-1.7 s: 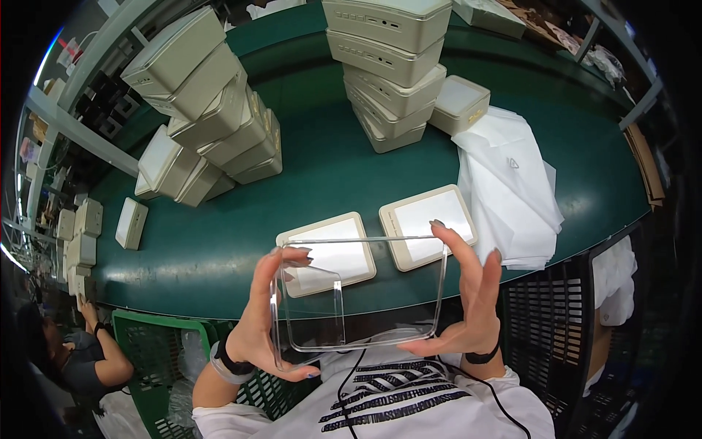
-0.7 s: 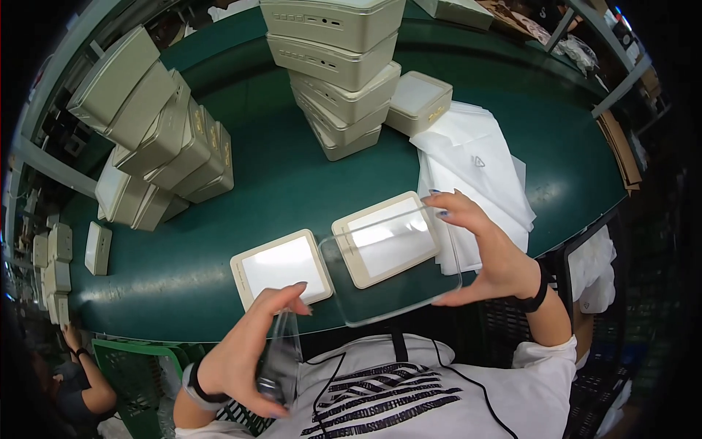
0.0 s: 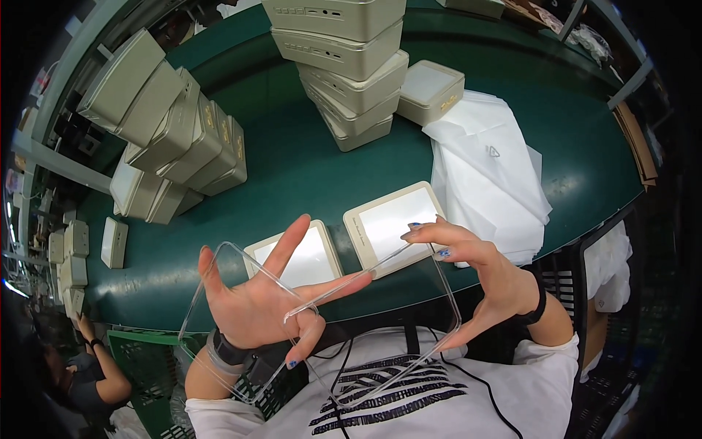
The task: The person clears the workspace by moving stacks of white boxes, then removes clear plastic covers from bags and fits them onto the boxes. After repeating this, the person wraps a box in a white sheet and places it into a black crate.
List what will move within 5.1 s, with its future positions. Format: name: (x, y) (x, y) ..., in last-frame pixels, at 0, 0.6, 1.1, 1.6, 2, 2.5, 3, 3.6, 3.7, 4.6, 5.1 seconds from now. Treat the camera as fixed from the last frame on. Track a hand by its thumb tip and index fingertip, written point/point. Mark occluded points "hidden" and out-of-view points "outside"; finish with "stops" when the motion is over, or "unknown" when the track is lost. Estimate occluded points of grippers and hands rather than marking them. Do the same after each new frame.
clear plastic cover: (373, 326) (381, 292) (372, 308) (389, 275) (406, 237) (403, 229) (403, 233) (398, 233) (400, 234) (346, 187) (270, 119)
clear plastic cover: (241, 324) (307, 393) (325, 368) (309, 386) (310, 353) (326, 333) (326, 316) (322, 343) (319, 346) (314, 342) (229, 286)
white box: (396, 227) (396, 227) (396, 227) (396, 227) (396, 227) (396, 227) (396, 227) (396, 227) (396, 227) (341, 202) (278, 126)
left hand: (195, 238)/(306, 215) (328, 438)/(310, 356) (347, 397)/(300, 355) (339, 428)/(299, 362) (351, 354)/(328, 262) (367, 331)/(341, 241) (366, 330)/(342, 239) (372, 361)/(358, 275) (370, 362)/(358, 277) (321, 383)/(318, 296) (167, 266)/(201, 259)
right hand: (440, 350)/(442, 256) (436, 330)/(428, 270) (429, 342)/(415, 284) (438, 308)/(438, 234) (444, 271)/(434, 198) (445, 255)/(424, 181) (447, 267)/(427, 174) (410, 281)/(387, 215) (413, 229)/(405, 173) (373, 240)/(361, 158) (261, 150)/(280, 104)

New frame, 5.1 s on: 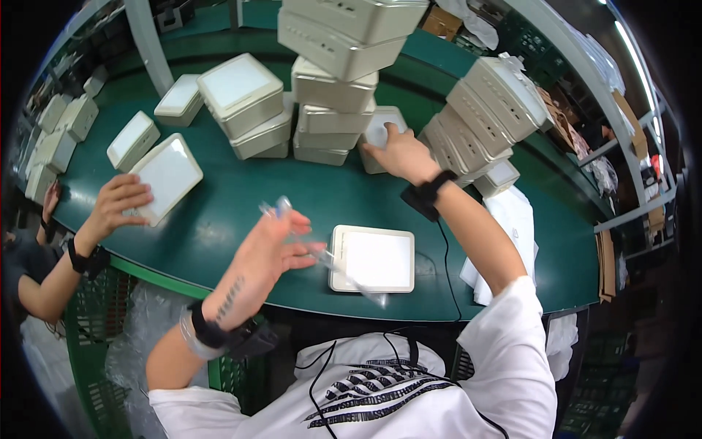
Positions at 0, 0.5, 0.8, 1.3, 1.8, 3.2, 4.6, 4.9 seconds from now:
clear plastic cover: (327, 257) (365, 250) (364, 259) (366, 264) (364, 267) (393, 118) stops
white box: (165, 179) (165, 179) (165, 179) (165, 179) (165, 179) (406, 270) (428, 230) (436, 243)
white box: (179, 100) (179, 100) (179, 100) (179, 100) (179, 100) (179, 100) (233, 172) (364, 241)
left hand: (282, 207)/(302, 218) (342, 271)/(315, 244) (329, 294)/(337, 218) (328, 305)/(342, 228) (327, 304)/(334, 235) (383, 289)/(391, 236) (247, 213)/(217, 135) (357, 274)/(371, 205)
right hand: (363, 149)/(391, 122) (404, 263)/(406, 229) (397, 273)/(398, 242) (400, 302)/(408, 221) (397, 305)/(394, 234) (407, 290)/(396, 229) (441, 259)/(443, 203) (442, 256)/(443, 203)

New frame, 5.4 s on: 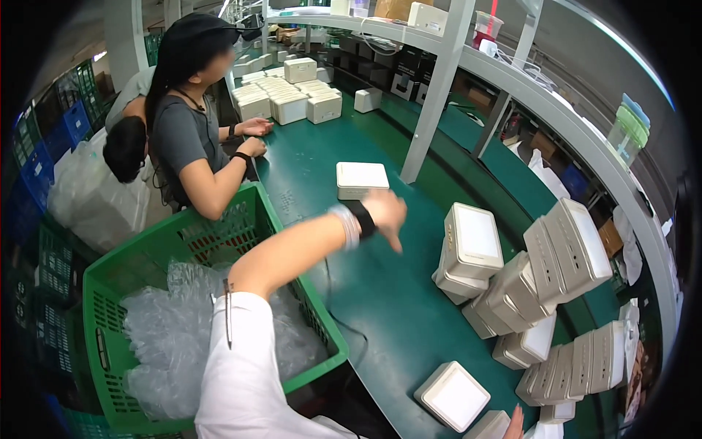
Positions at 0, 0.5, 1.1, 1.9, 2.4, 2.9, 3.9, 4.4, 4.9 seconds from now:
white box: (488, 427) (501, 437) stops
white box: (452, 396) (455, 388) (492, 378) stops
white box: (362, 180) (355, 183) (452, 415) (450, 426) stops
bundle of bagged clear covers: hidden hidden hidden hidden hidden hidden (211, 388) (208, 380) (152, 296)
left hand: (394, 253)/(392, 214) (347, 195)/(353, 156) (415, 422)/(463, 387) (180, 279)/(162, 256) (306, 321)/(302, 320) (214, 397)/(220, 377) (225, 403)/(217, 361) (219, 399)/(212, 367) (144, 300)/(136, 286)
right hand: outside/(515, 409) (450, 416)/(472, 367) outside/(512, 423) (462, 437)/(487, 401) (338, 430)/(324, 395) (331, 411)/(316, 385) (325, 402)/(312, 381) (321, 411)/(307, 389) (322, 438)/(315, 417)

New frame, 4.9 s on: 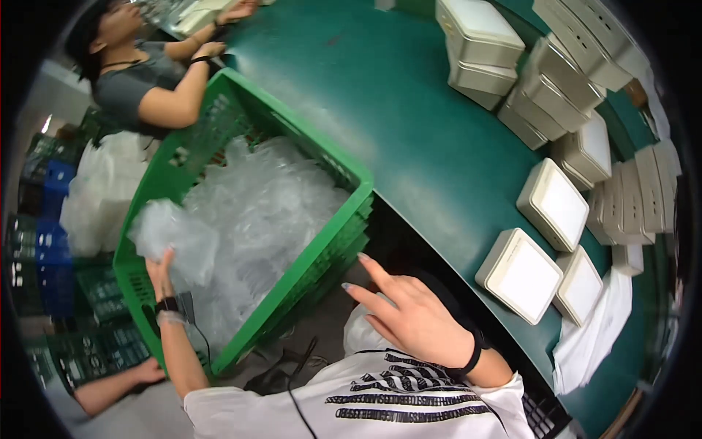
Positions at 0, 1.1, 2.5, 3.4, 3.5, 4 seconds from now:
bundle of bagged clear covers: (175, 239) (457, 135) hidden hidden hidden (471, 150)
clear plastic bag: hidden hidden (582, 179) (538, 251) (529, 242) hidden
clear plastic cover: hidden hidden (593, 190) (604, 280) (588, 279) (605, 289)
clear plastic cover: hidden hidden hidden (600, 280) (584, 279) (603, 289)
left hand: (168, 248)/(159, 241) (449, 113)/(410, 104) (521, 172)/(514, 157) (522, 265)/(541, 238) (506, 243)/(512, 242) (188, 163)/(172, 150)
right hand: (372, 317)/(354, 289) (448, 334)/(452, 306) (615, 324)/(614, 236) (574, 360)/(593, 253) (605, 336)/(616, 269) (614, 331)/(626, 302)

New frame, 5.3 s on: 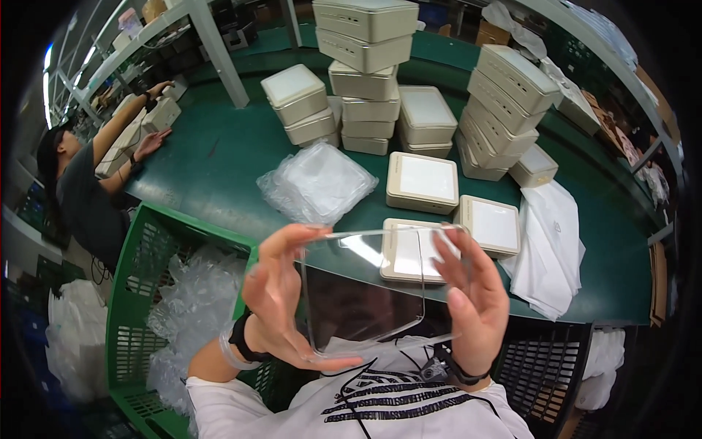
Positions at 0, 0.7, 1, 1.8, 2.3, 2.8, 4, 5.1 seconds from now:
white box: (417, 251) (417, 251) (417, 251) (417, 251) (417, 251) (417, 251) (417, 251) (435, 95)
clear plastic cover: (378, 288) (383, 275) (387, 277) (381, 287) (397, 290) (417, 252) (420, 253) (439, 83)
clear plastic cover: (360, 292) (342, 281) (348, 282) (348, 303) (364, 304) (333, 305) (354, 294) (372, 220)
left hand: (361, 358)/(258, 254) (368, 341)/(288, 273) (360, 342)/(279, 247) (359, 347)/(286, 307) (359, 352)/(327, 279) (359, 322)/(370, 241) (362, 321)/(375, 248) (378, 292)/(356, 190)
right hand: (452, 291)/(470, 227) (506, 270)/(436, 219) (479, 254)/(418, 228) (541, 325)/(547, 267) (425, 347)/(464, 242) (436, 290)/(457, 221) (445, 297)/(448, 222) (423, 94)/(459, 84)

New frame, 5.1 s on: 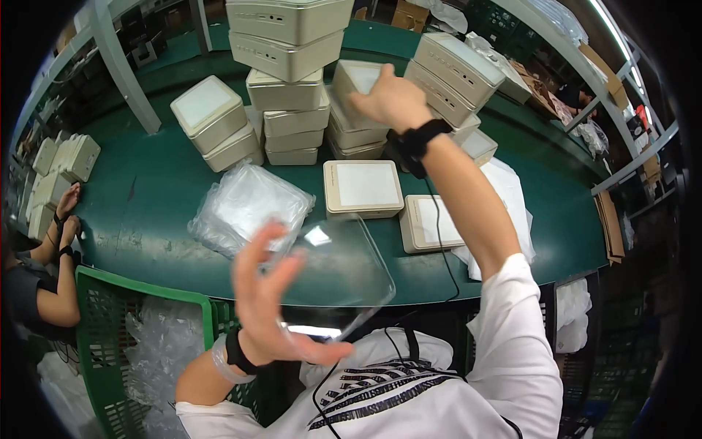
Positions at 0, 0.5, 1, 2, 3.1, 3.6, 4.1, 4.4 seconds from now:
white box: (363, 188) (363, 188) (363, 188) (363, 188) (377, 77) stops
white box: (362, 93) (370, 106) (370, 106) (370, 106) (370, 106) (370, 106) (370, 106) hidden
clear plastic cover: (332, 279) (357, 268) (366, 189) (359, 190) (380, 62) (379, 68) stops
clear plastic bag with covers: hidden hidden hidden hidden (251, 210) (249, 213) (291, 158) (347, 155)
left hand: (352, 339)/(305, 247) (305, 263)/(302, 249) (335, 229)/(343, 152) (325, 231)/(330, 166) (172, 255)/(173, 234) (212, 239)/(209, 222) (262, 207)/(222, 155) (289, 201)/(294, 182)
right hand: (350, 95)/(388, 77) (400, 276)/(398, 249) (404, 179)/(395, 177) (394, 222)/(381, 159) (360, 86)/(398, 61) (306, 213)/(292, 204) (338, 109)/(333, 114) (498, 157)/(412, 90)

